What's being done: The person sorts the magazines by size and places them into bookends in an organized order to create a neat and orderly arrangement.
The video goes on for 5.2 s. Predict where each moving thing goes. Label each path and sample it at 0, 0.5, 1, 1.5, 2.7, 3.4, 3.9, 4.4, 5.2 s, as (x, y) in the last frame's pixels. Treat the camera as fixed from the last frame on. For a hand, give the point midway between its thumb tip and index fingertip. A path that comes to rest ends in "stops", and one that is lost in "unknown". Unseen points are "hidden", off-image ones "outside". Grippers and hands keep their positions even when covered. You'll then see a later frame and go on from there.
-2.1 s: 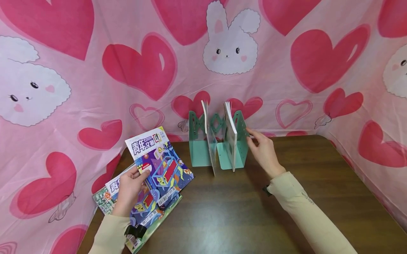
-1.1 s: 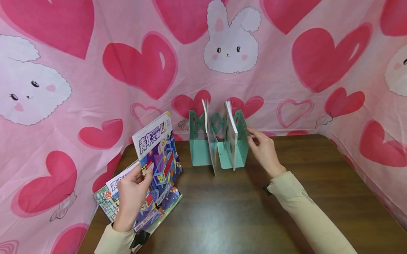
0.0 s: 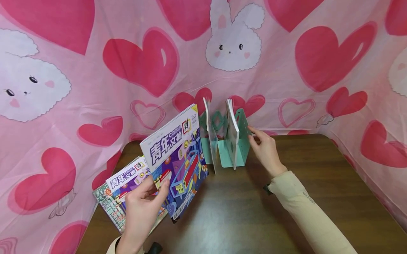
purple illustrated magazine: (177, 161) (188, 161) (200, 153) (208, 146) (216, 131) (219, 129) (222, 130) stops
left hand: (167, 179) (178, 180) (191, 169) (201, 159) (213, 144) (219, 143) (221, 142) stops

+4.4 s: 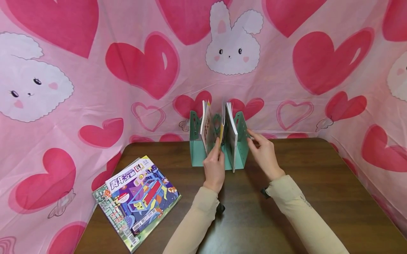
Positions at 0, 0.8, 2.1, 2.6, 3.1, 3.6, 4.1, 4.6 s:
purple illustrated magazine: (222, 133) (222, 133) (213, 134) (213, 138) stops
left hand: (221, 144) (222, 144) (217, 148) (209, 153) (190, 162) (173, 165) (153, 172) (136, 177)

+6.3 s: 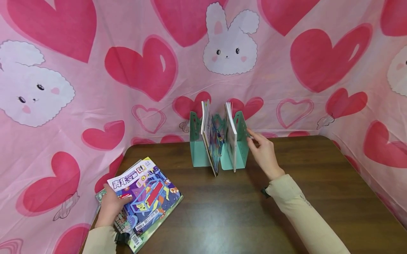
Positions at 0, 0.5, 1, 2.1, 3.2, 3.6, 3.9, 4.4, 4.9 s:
purple illustrated magazine: (144, 195) (145, 194) (146, 193) (149, 180) (155, 168) (160, 168) (163, 169) (167, 172) (177, 174)
left hand: (113, 193) (122, 198) (121, 193) (127, 181) (140, 177) (146, 180) (151, 184) (155, 190) (164, 195)

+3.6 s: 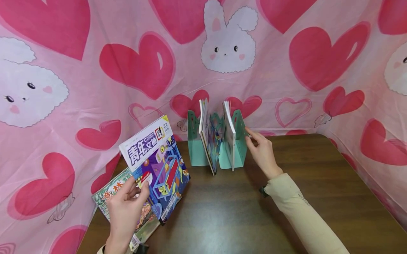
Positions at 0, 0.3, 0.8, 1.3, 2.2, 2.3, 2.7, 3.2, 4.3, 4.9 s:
purple illustrated magazine: (158, 169) (162, 170) (165, 173) (175, 176) (197, 168) (199, 167) (205, 156) (209, 145) (213, 130) (216, 129)
left hand: (144, 181) (149, 185) (153, 191) (162, 196) (184, 181) (187, 179) (196, 168) (203, 158) (212, 142) (216, 139)

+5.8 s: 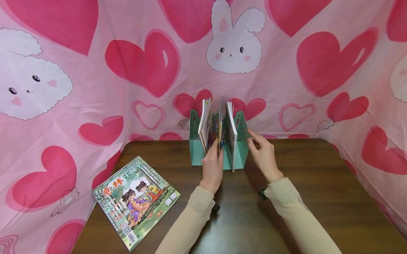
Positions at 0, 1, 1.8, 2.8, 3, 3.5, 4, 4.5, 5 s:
purple illustrated magazine: (207, 129) (207, 129) (208, 134) (210, 134) (210, 133) (211, 135) stops
purple illustrated magazine: (221, 132) (212, 137) (212, 137) (212, 135) (212, 133) (213, 135) stops
thin white-edged magazine: (202, 129) (202, 129) (205, 131) (207, 130) (207, 131) (209, 132) stops
left hand: (221, 144) (213, 147) (211, 149) (212, 150) (212, 148) (213, 148) (216, 150) (207, 158) (180, 170)

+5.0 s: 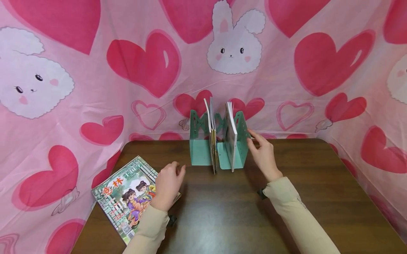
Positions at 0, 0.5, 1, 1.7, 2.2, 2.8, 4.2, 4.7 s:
green illustrated magazine: (135, 200) (135, 200) (135, 200) (135, 200) (135, 201) (137, 197) (144, 168) (154, 162)
left hand: (181, 169) (148, 177) (124, 194) (110, 205) (103, 203) (111, 205) (123, 178) (136, 178)

